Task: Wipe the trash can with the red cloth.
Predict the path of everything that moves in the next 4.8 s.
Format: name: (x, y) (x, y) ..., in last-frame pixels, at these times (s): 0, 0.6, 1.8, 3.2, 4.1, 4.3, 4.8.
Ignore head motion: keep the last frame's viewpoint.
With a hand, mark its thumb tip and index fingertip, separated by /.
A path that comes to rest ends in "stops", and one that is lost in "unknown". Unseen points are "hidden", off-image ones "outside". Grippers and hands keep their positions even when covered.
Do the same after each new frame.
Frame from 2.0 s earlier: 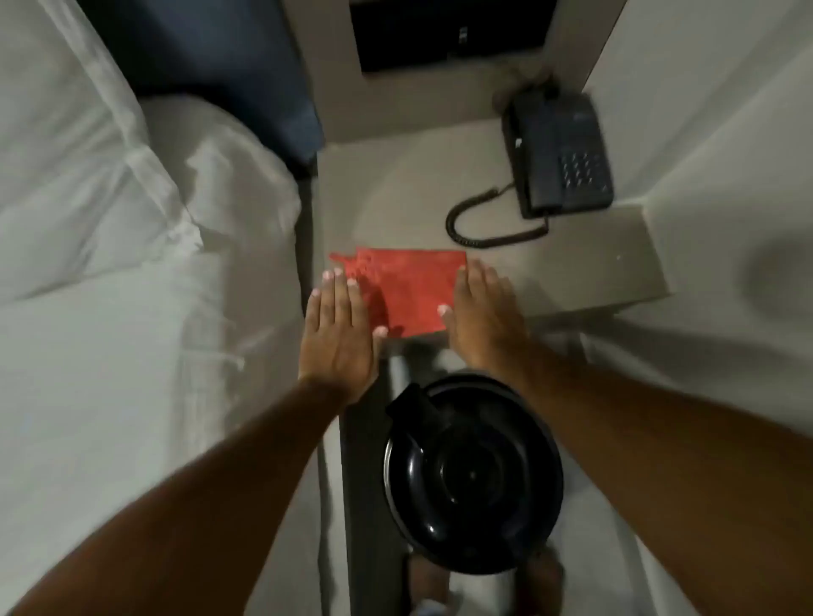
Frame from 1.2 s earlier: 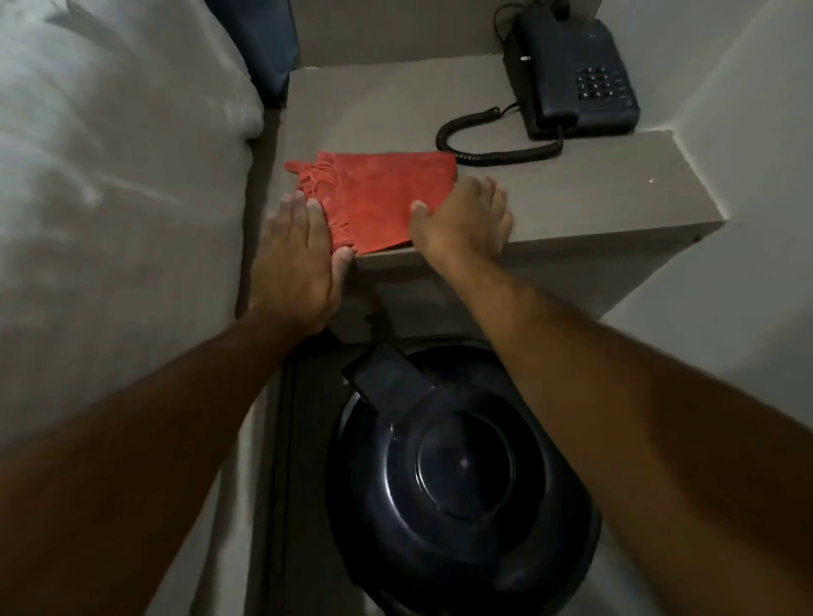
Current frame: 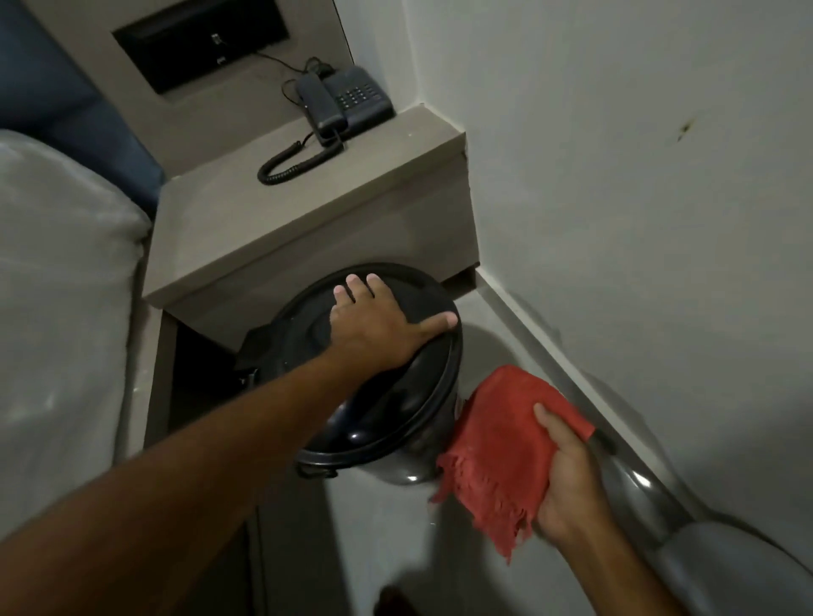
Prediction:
red cloth: (511, 451) (544, 435) (514, 421) (471, 354) (504, 372) (529, 411) (496, 450)
black pedal trash can: (368, 381) (384, 371) (367, 382) (374, 380) (417, 356) (399, 371) (380, 404)
left hand: (456, 318)/(370, 277) (392, 420)/(366, 309) (341, 324)/(309, 318) (344, 308)/(307, 282) (349, 360)/(319, 341) (316, 380)/(305, 318) (366, 354)/(318, 325)
right hand: (528, 409)/(512, 407) (571, 396)/(559, 387) (463, 409)/(479, 376) (430, 371)/(429, 326) (452, 361)/(466, 322) (518, 374)/(535, 348) (431, 437)/(442, 389)

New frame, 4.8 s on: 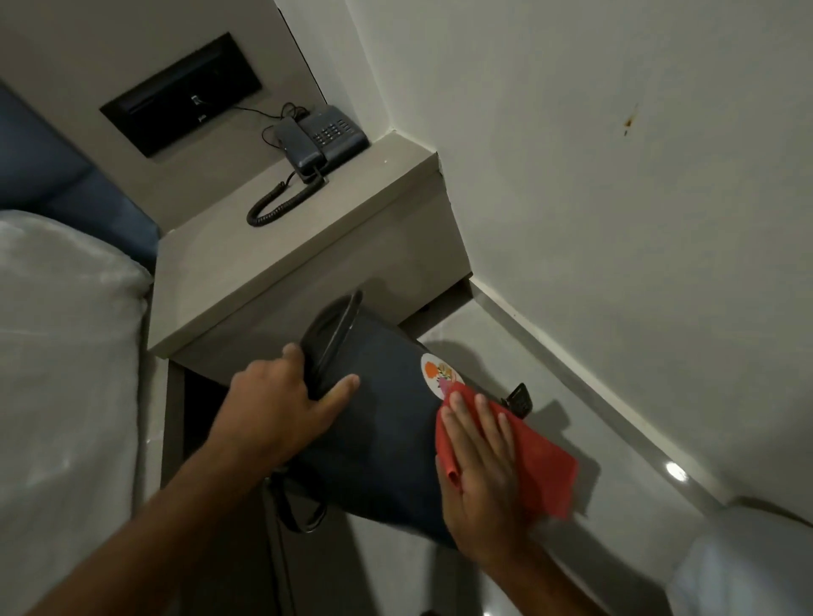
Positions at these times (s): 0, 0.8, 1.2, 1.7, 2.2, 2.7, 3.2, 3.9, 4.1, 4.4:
red cloth: (506, 457) (456, 449) (468, 415) (551, 405) (488, 407) (490, 407) (414, 419) (434, 399) (511, 403) (404, 425)
black pedal trash can: (387, 425) (375, 453) (408, 388) (417, 388) (423, 393) (396, 396) (379, 390) (375, 419) (389, 417) (383, 415)
left hand: (363, 377)/(315, 355) (405, 378)/(355, 369) (348, 407)/(324, 366) (339, 442)/(311, 388) (372, 374)/(325, 372) (362, 459)/(323, 393) (348, 403)/(319, 346) (295, 431)/(278, 383) (313, 416)/(286, 377) (309, 414)/(283, 377)
right hand: (440, 453)/(445, 403) (395, 468)/(407, 409) (399, 429)/(407, 380) (496, 385)/(517, 351) (421, 425)/(430, 370) (438, 393)/(456, 350) (352, 432)/(372, 378) (372, 417)/(377, 369) (447, 346)/(442, 376) (323, 456)/(342, 390)

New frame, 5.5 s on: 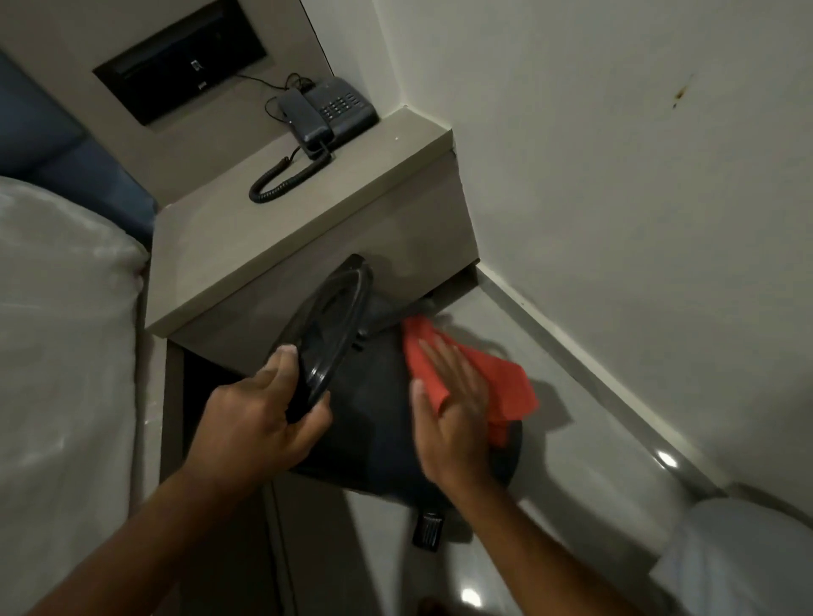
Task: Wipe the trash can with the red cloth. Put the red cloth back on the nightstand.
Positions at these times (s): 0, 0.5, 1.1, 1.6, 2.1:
red cloth: (470, 381) (525, 427) (403, 256) (122, 148) (192, 188)
black pedal trash can: (387, 400) (412, 365) (376, 330) stops
left hand: (329, 401)/(298, 359) (452, 415)/(417, 368) (309, 299)/(343, 305) (58, 148)/(70, 155) (158, 195)/(155, 203)
right hand: (419, 374)/(430, 339) (532, 360)/(492, 355) (462, 180)/(433, 195) (203, 109)/(226, 104) (214, 177)/(245, 176)

